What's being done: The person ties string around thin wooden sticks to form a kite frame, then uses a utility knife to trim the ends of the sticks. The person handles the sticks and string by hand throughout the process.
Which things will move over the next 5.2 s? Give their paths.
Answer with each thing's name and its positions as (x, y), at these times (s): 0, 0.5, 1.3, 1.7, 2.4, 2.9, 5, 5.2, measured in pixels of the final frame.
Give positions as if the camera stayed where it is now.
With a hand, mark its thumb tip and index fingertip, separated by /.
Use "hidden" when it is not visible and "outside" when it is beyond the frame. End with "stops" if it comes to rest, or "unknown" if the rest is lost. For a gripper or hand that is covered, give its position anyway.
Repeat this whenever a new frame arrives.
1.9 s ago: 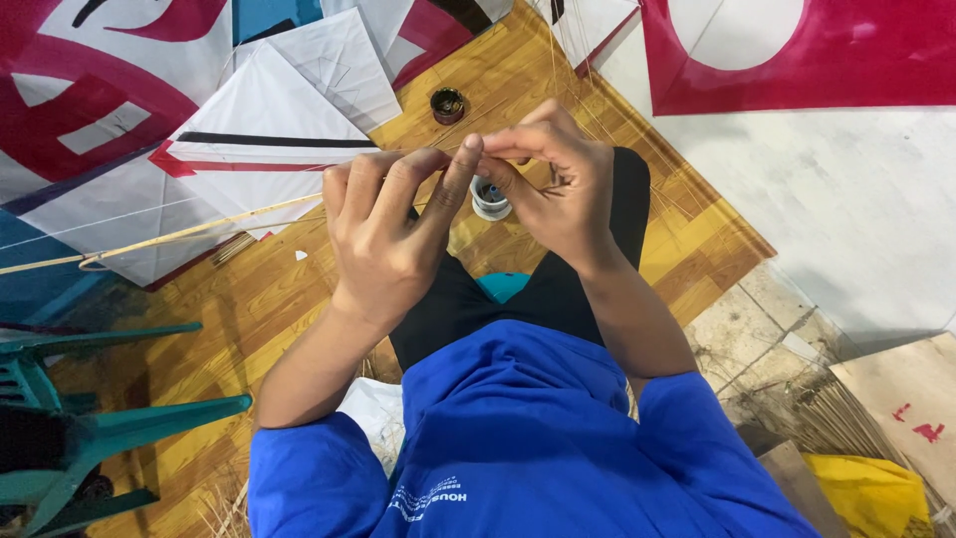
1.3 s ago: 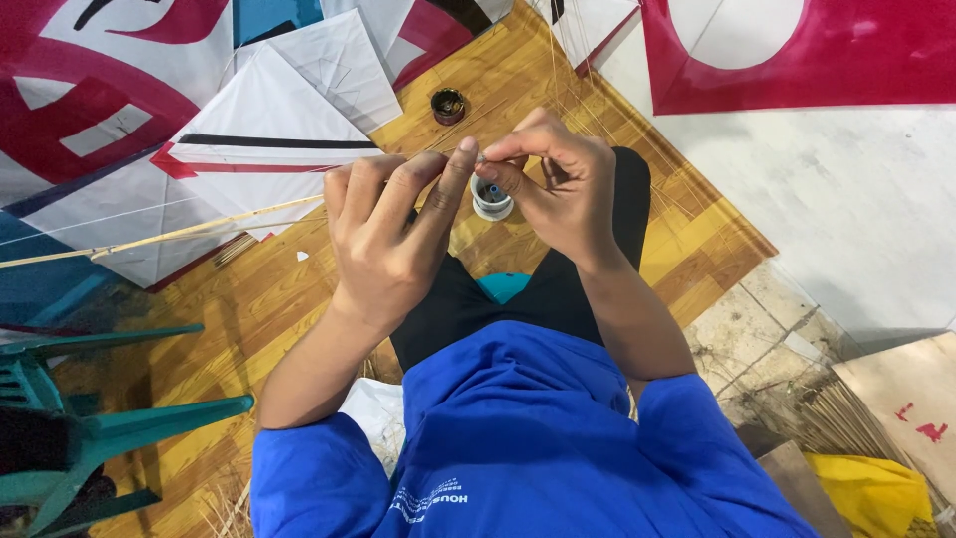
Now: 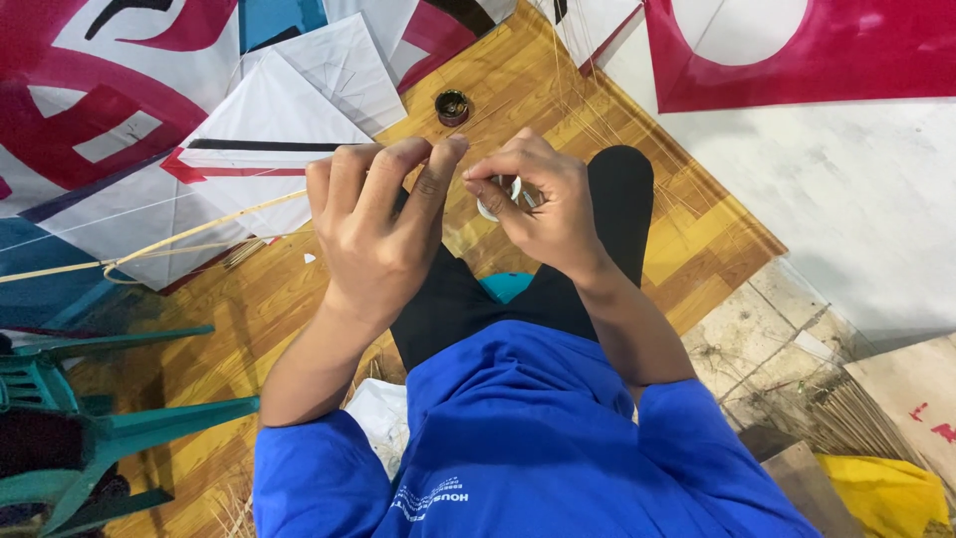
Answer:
bamboo kite frame: (202, 226) (200, 225) (256, 235) (278, 276) (266, 284) (257, 275) hidden hidden
thin white string: (462, 175) (466, 161) (479, 135) (441, 158) (446, 150) (444, 134) (435, 221) (460, 225)
left hand: (434, 150)/(455, 137) (430, 140)/(447, 129) (438, 148)/(425, 148) (440, 165)/(441, 134) (427, 146)/(429, 149) (427, 131)/(427, 133) unknown
right hand: (466, 183)/(467, 178) (480, 174)/(471, 160) (484, 144)/(477, 129) (448, 171)/(442, 149) (459, 167)/(447, 161) (469, 159)/(443, 137) (493, 245)/(490, 251) (491, 232)/(486, 242)

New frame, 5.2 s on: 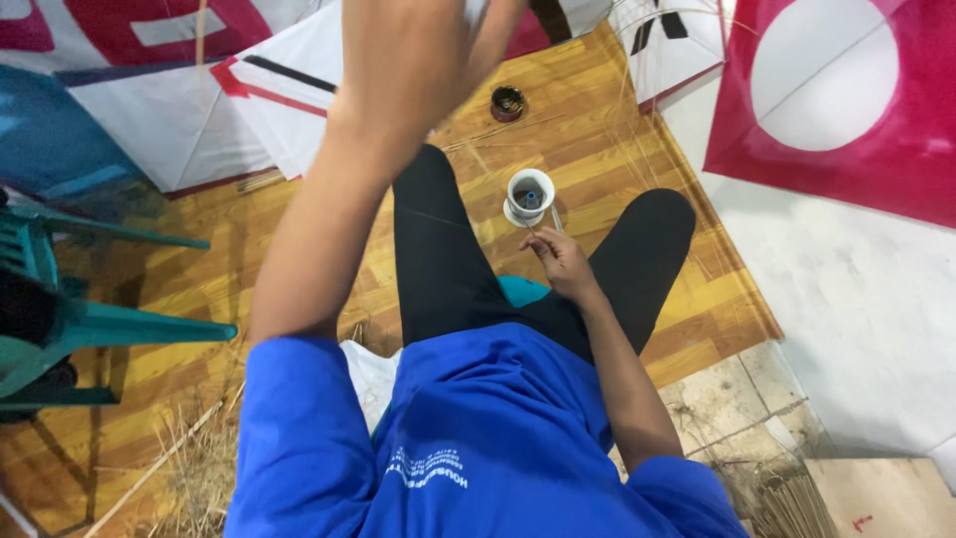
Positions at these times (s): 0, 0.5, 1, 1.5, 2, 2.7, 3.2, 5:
bamboo kite frame: hidden (558, 118) (522, 132) (497, 120) (519, 96) (531, 104) (534, 109) hidden
thin white string: (500, 224) (497, 252) (493, 294) (471, 293) (489, 271) (496, 259) (496, 259) hidden
right hand: (529, 240)/(520, 247) (569, 252)/(541, 265) (574, 307)/(567, 345) (515, 392)/(536, 301) (533, 327)/(535, 305) (536, 326)/(538, 300) (534, 331)/(536, 304) (581, 207)/(601, 189)

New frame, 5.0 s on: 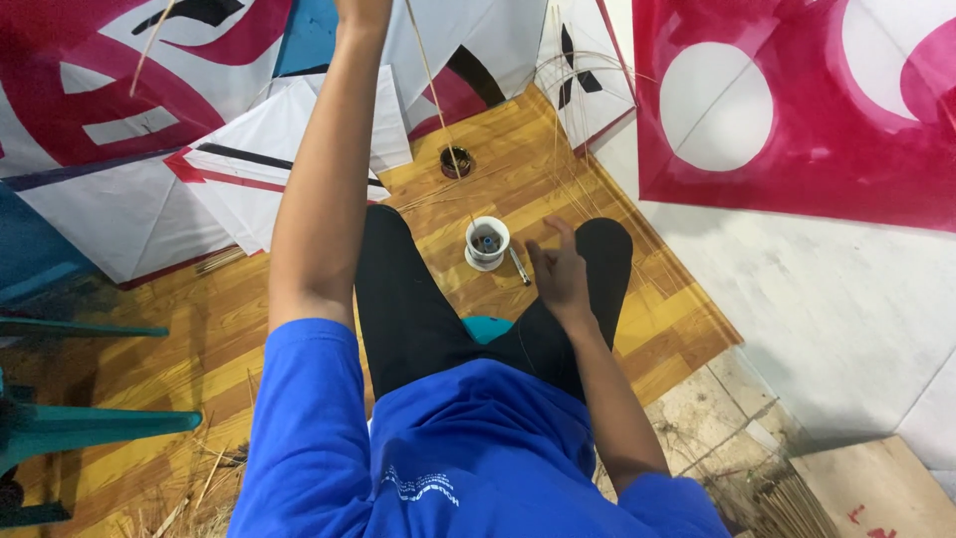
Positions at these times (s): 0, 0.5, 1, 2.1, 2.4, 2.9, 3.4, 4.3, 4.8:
bamboo kite frame: hidden (463, 68) (474, 95) (499, 28) (502, 26) (470, 40) (441, 47) (523, 72) (556, 119)
thin white string: hidden hidden hidden hidden hidden hidden hidden (551, 267) (545, 211)
right hand: (528, 243)/(543, 225) (468, 205)/(464, 203) (473, 210)/(467, 212) (492, 196)/(483, 198) (496, 195)/(483, 192) (498, 201)/(503, 188) (517, 226)/(526, 208) (555, 187)/(542, 193) (584, 171)/(575, 171)

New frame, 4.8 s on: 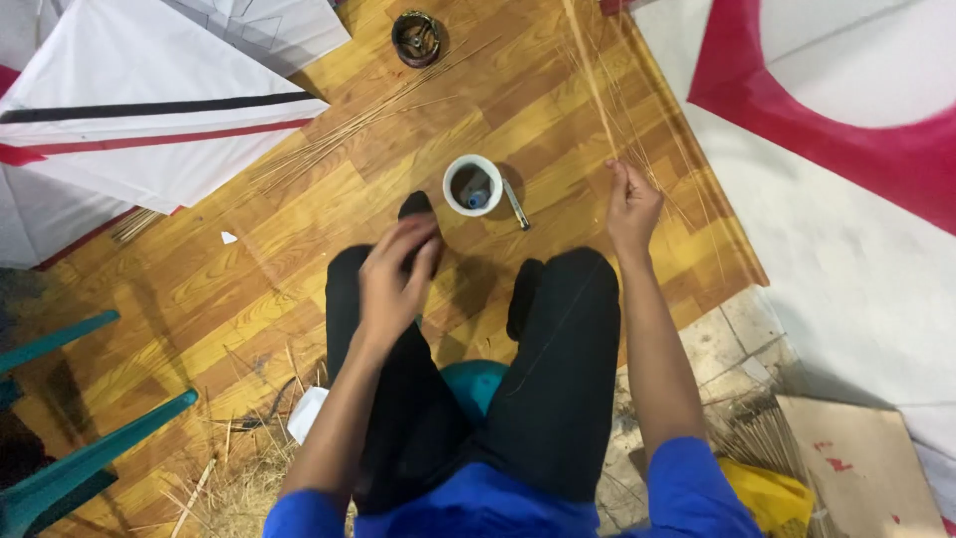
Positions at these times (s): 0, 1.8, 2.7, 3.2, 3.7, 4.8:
bamboo kite frame: (583, 60) (566, 46) hidden hidden hidden hidden
thin white string: (556, 332) hidden hidden (554, 356) stops
right hand: (621, 169)/(607, 164) (566, 91)/(572, 91) (563, 214)/(540, 208) (658, 306)/(650, 299) (640, 342)/(643, 324) (591, 342)/(614, 301)

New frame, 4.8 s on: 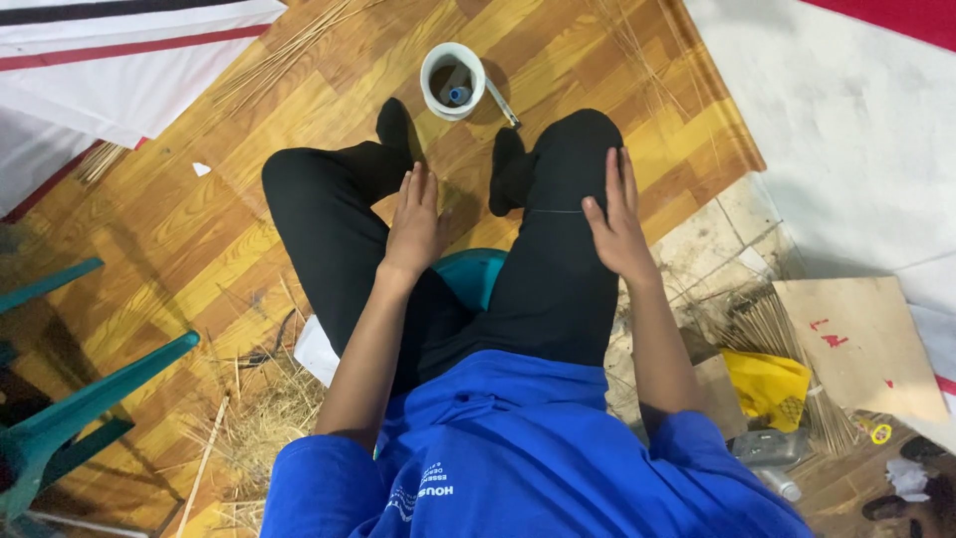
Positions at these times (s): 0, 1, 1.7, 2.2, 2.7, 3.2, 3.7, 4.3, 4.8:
utility knife: (500, 102) (500, 102) (505, 107) (537, 102) (647, 65) (689, 104) (544, 142) (561, 226) (545, 236)
thin bamboo stick: hidden hidden hidden (353, 15) outside (383, 47) (429, 112) (486, 233) (473, 271)
left hand: (450, 211)/(431, 176) (370, 34)/(367, 25) (381, 38)/(378, 29) (375, 18)/(372, 14) outside (398, 52)/(403, 38) (426, 117)/(434, 101) (483, 239)/(490, 225) (489, 269)/(497, 257)
right hand: (586, 199)/(607, 151) (548, 127)/(539, 124) (509, 125)/(513, 108) (541, 118)/(540, 109) (648, 77)/(644, 70) (683, 115)/(672, 100) (544, 171)/(520, 158) (562, 241)/(563, 255) (543, 247)/(556, 263)

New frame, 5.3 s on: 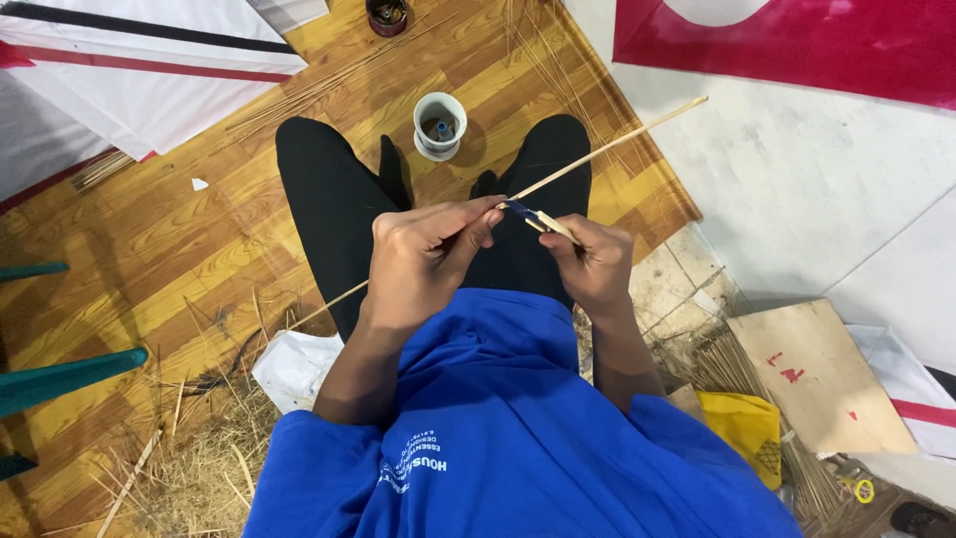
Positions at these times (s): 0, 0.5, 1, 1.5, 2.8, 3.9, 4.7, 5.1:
thin bamboo stick: (490, 212) (492, 217) (495, 219) (504, 225) (500, 218) (503, 229) stops
left hand: (497, 216)/(509, 200) (499, 220)/(510, 207) (500, 223)/(511, 212) (505, 234)/(514, 217) (501, 222)/(512, 212) (504, 232)/(516, 223) stops
right hand: (541, 228)/(545, 242) (549, 231)/(550, 235) (541, 238)/(545, 239) (553, 239)/(560, 234) (558, 235)/(546, 217) (550, 242)/(541, 221) (540, 232)/(532, 216) (538, 235)/(524, 232)

